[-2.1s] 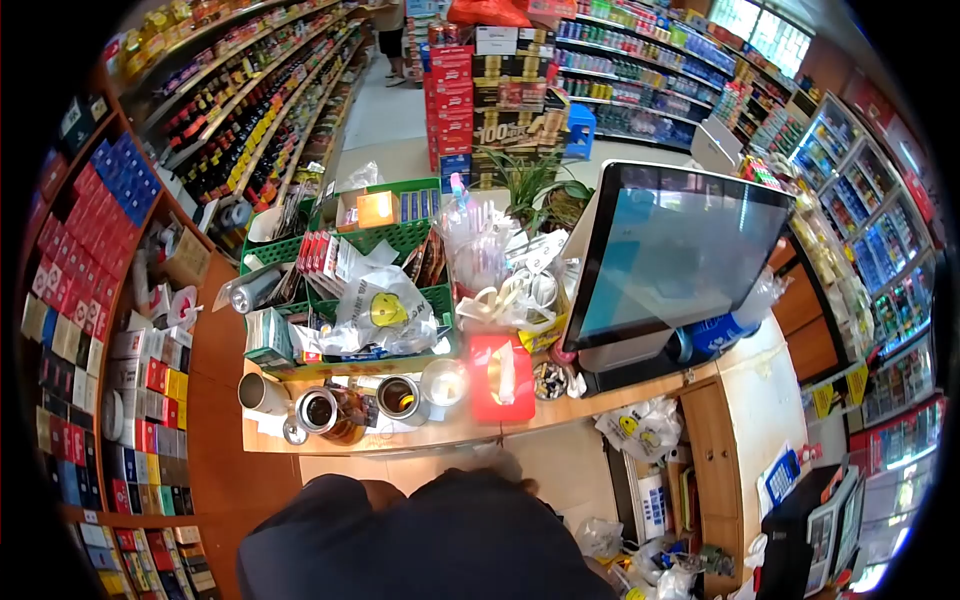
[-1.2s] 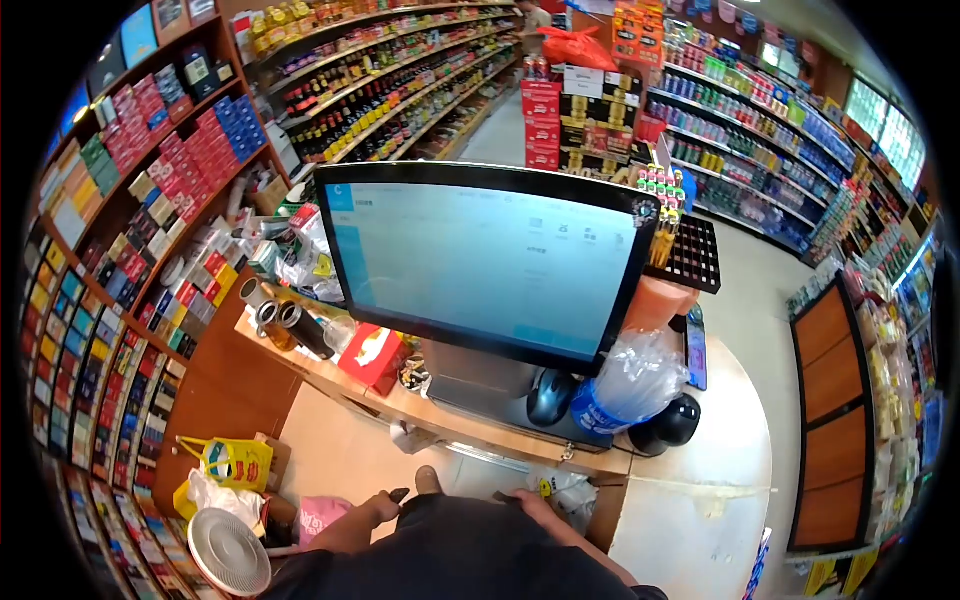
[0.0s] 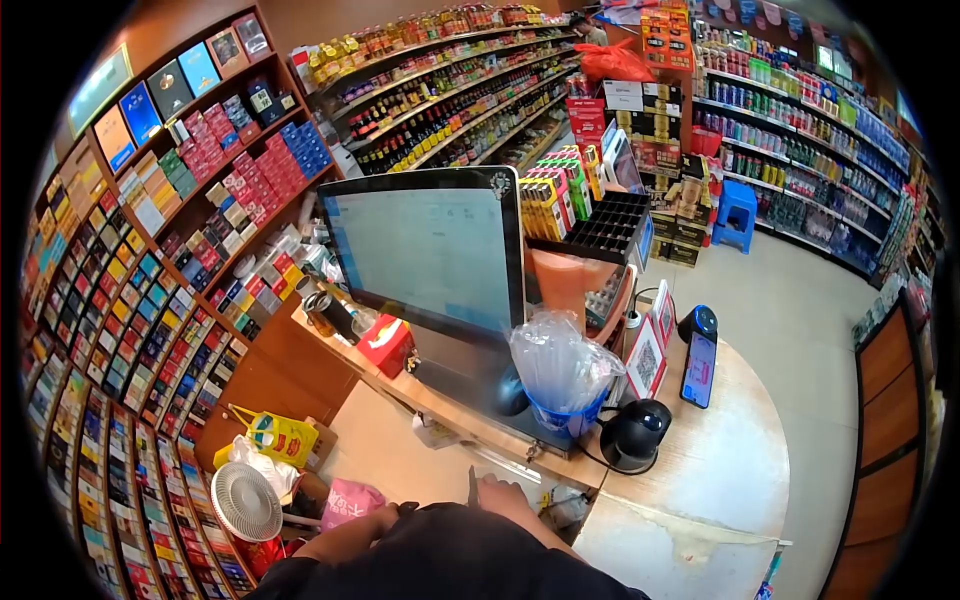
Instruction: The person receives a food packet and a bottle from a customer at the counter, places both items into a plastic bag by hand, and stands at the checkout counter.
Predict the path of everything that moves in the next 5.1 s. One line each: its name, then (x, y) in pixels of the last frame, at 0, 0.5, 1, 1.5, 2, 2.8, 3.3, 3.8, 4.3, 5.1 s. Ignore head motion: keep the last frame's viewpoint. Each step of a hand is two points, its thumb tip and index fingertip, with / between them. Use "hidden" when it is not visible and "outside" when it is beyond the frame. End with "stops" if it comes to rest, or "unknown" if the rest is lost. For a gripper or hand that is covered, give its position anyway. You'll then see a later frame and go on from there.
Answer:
black smartphone with white sticker: (405, 508) (407, 501) (425, 504) (413, 519) stops
thin dark phone: (473, 486) (489, 479) (497, 475) (483, 489) stops
left hand: (414, 524)/(396, 510) (420, 513)/(409, 509) (430, 516)/(423, 517) (425, 533)/(422, 533) (429, 524)/(424, 525) stops
right hand: (472, 499)/(483, 489) (482, 494)/(496, 479) (481, 501)/(489, 467) (471, 509)/(477, 477) stops

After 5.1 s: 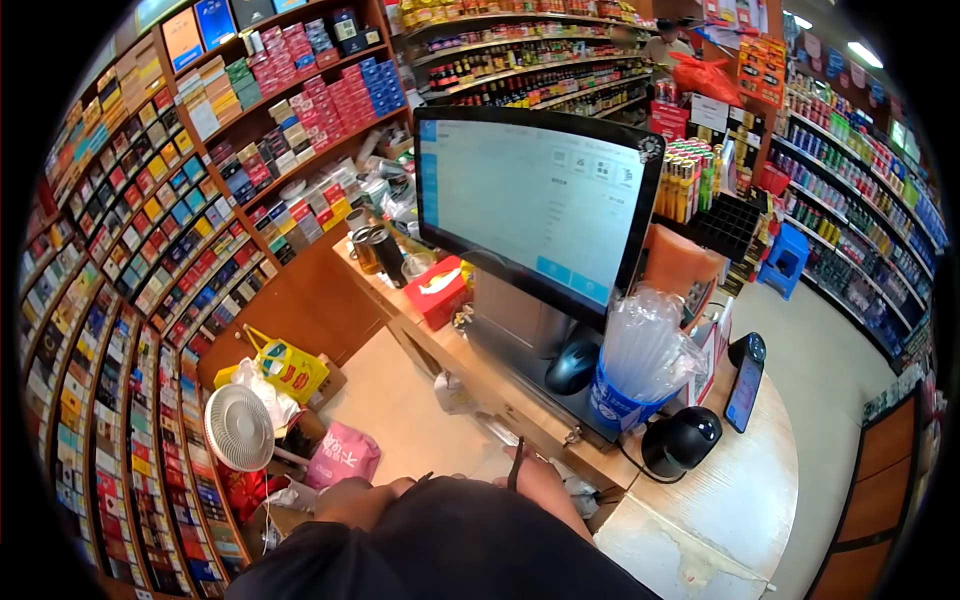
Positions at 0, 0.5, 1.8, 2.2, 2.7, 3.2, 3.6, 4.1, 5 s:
black smartphone with white sticker: (423, 478) (392, 422) (427, 276) (430, 286) stops
thin dark phone: (516, 463) (518, 464) (518, 479) (527, 483) (492, 523) (486, 517) hidden hidden hidden
yellow food packet: hidden hidden (562, 86) (562, 86) (562, 86) (562, 86) (562, 86) (562, 86) (746, 555)
left hand: (427, 496)/(419, 490) (403, 439)/(387, 423) (418, 265)/(399, 252) (408, 294)/(408, 306) (411, 287)/(424, 302) (431, 399)/(436, 384) (466, 387)/(466, 360) (469, 377)/(466, 360) (466, 377)/(466, 359)
right hand: (500, 482)/(511, 451) (502, 481)/(513, 448) (515, 490)/(527, 481) (526, 483)/(531, 478) (478, 518)/(492, 519) (487, 520)/(501, 522) (555, 557)/(577, 559) (590, 569)/(621, 576) (738, 550)/(792, 545)

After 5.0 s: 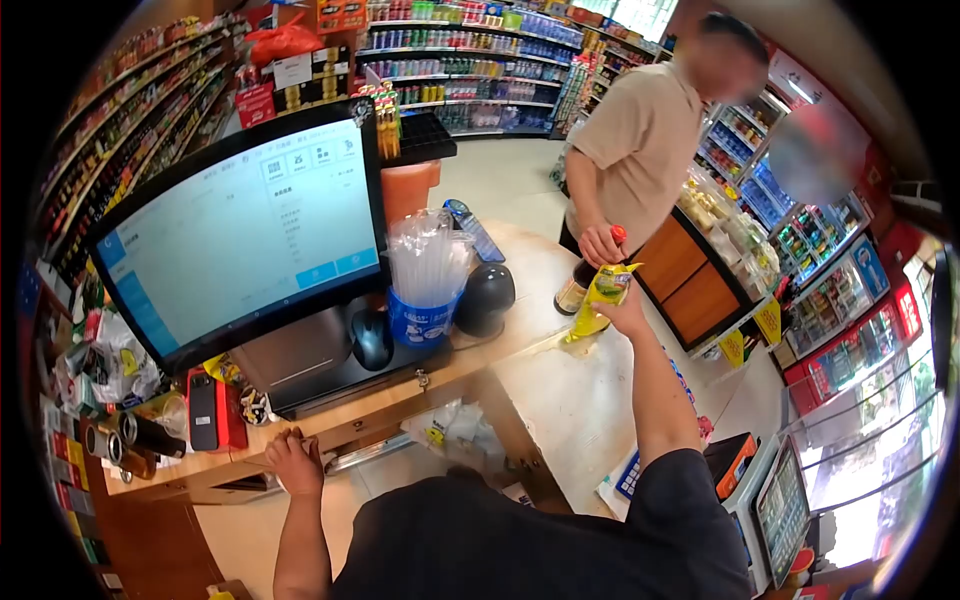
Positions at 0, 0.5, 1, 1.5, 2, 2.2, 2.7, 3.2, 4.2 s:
yellow food packet: (598, 303) (573, 360) (565, 367) (575, 251) (561, 230) (572, 276) (587, 396) (583, 399) (598, 303)
right hand: (592, 305)/(616, 270) (574, 348)/(598, 342) (582, 355)/(587, 346) (595, 253)/(608, 245) (573, 231)/(590, 225) (595, 266)/(606, 259) (624, 357)/(642, 348) (575, 360)/(589, 335) (632, 302)/(626, 299)

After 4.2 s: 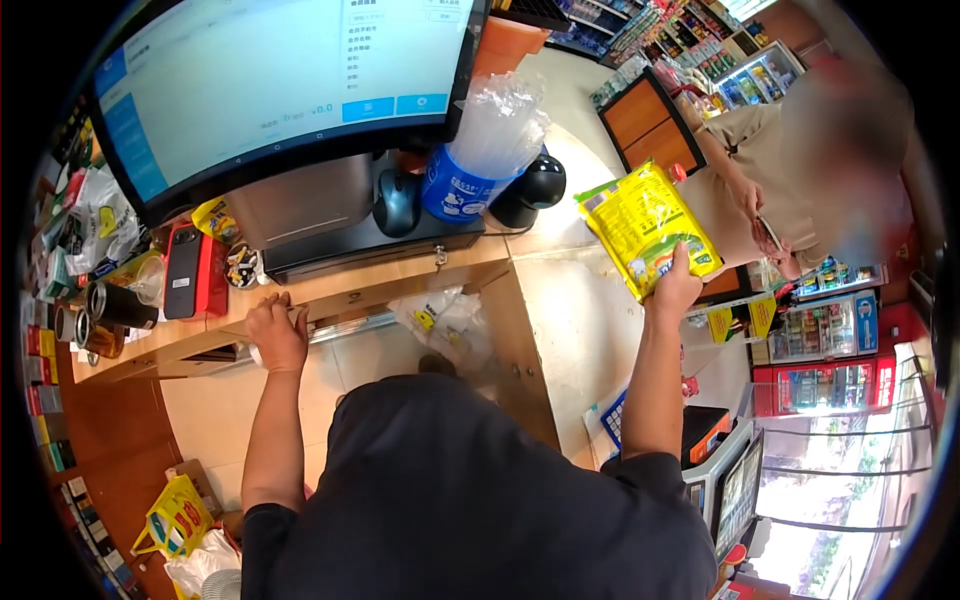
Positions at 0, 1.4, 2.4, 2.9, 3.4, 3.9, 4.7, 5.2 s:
yellow food packet: (648, 231) (603, 311) stops
dark sauce bottle with red cap: (675, 175) (675, 175) (639, 207) (645, 233) (664, 266) stops
left hand: (301, 310)/(285, 296) (301, 317)/(285, 296) (307, 326)/(284, 296) (306, 330)/(281, 298) (317, 327)/(283, 296) (322, 340)/(308, 310) (375, 410)/(374, 404) (385, 436)/(377, 424)
right hand: (683, 243)/(675, 238) (645, 249)/(670, 243) (666, 179)/(669, 174) (676, 196)/(682, 194) (690, 240)/(690, 243) (681, 292)/(697, 295) (419, 544)/(412, 549) (477, 533)/(463, 538)

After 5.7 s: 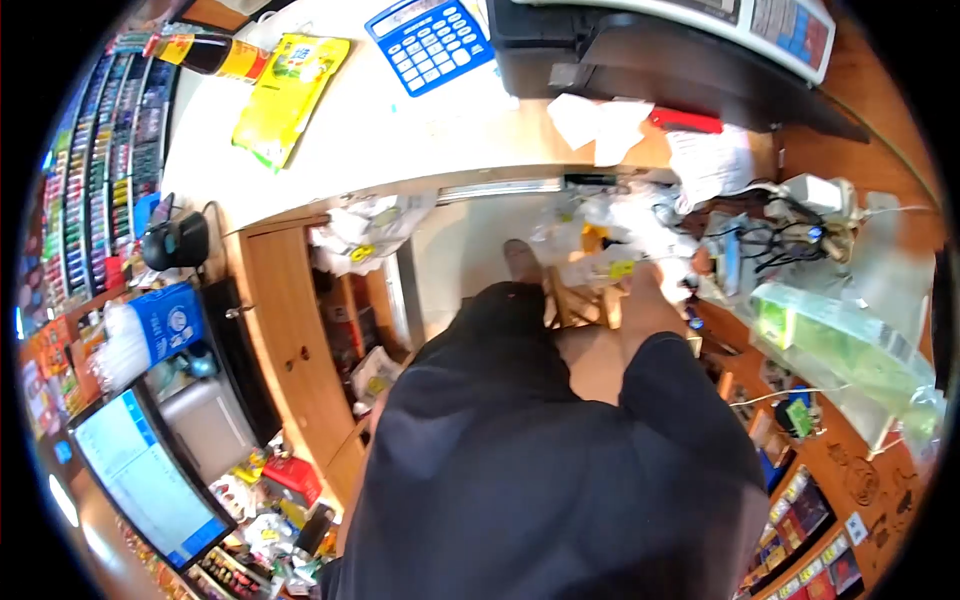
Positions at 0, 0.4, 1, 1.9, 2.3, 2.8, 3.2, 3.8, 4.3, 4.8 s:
yellow food packet: (291, 97) (291, 97) (291, 97) (291, 97) (291, 97) (271, 116) (294, 84) (211, 234) (278, 114) (237, 196)
clear plastic bag with yellow smiley: (609, 270) (588, 286) (328, 421) (263, 375) (249, 406) (229, 368) (202, 337) (178, 183) (171, 203) (180, 222)
left hand: (397, 397)/(396, 397) (394, 399)/(392, 397) (324, 411)/(309, 422) (297, 362)/(301, 362) (275, 390)/(263, 388) (248, 390)/(229, 379) (187, 365)/(191, 336) (157, 249)/(182, 211) (231, 289)/(223, 256) (232, 288)/(236, 283)
right hand: (639, 251)/(630, 263) (600, 282)/(613, 289) (357, 397)/(356, 385) (282, 370)/(280, 353) (253, 403)/(242, 396) (252, 185)/(234, 125) (249, 108)/(258, 84) (222, 307)/(151, 302) (296, 150)/(275, 138) (150, 67)/(161, 43)

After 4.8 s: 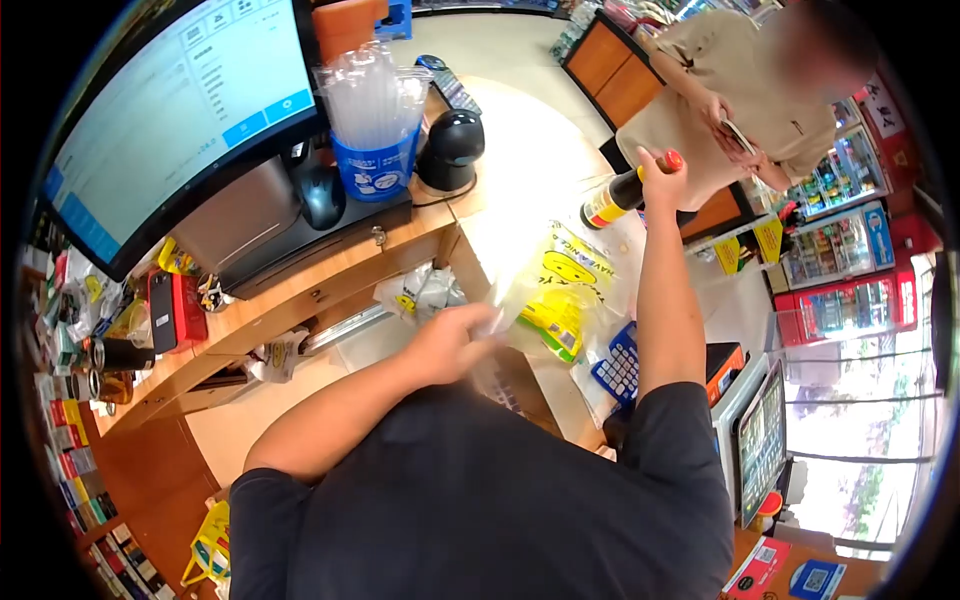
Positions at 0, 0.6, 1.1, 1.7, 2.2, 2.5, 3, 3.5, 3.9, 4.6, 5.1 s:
yellow food packet: (558, 312) (564, 296) (581, 326) (599, 292) (603, 257) (592, 255) (581, 264) (584, 273) stops
dark sauce bottle with red cap: (627, 190) (655, 367) (581, 282) (589, 248) (597, 245) (587, 247) (584, 250) stops
clear plastic bag with yellow smiley: (564, 285) (574, 274) (590, 268) (599, 262) (600, 250) (589, 253) (586, 257) stops
left hand: (504, 338)/(498, 331) (534, 295)/(542, 292) (563, 301)/(556, 319) (563, 322)/(574, 320) (572, 322)/(585, 306) (553, 358)/(561, 330) (457, 335)/(462, 310) (310, 413)/(310, 421) (259, 449)/(260, 458) (295, 427)/(302, 416) (305, 446)/(301, 438)
right hand: (652, 149)/(666, 154) (754, 417)/(750, 396) (550, 296)/(558, 285) (617, 301)/(650, 279) (581, 292)/(582, 291) (579, 287)/(576, 294) (585, 289)/(616, 277) (485, 324)/(492, 327) stops

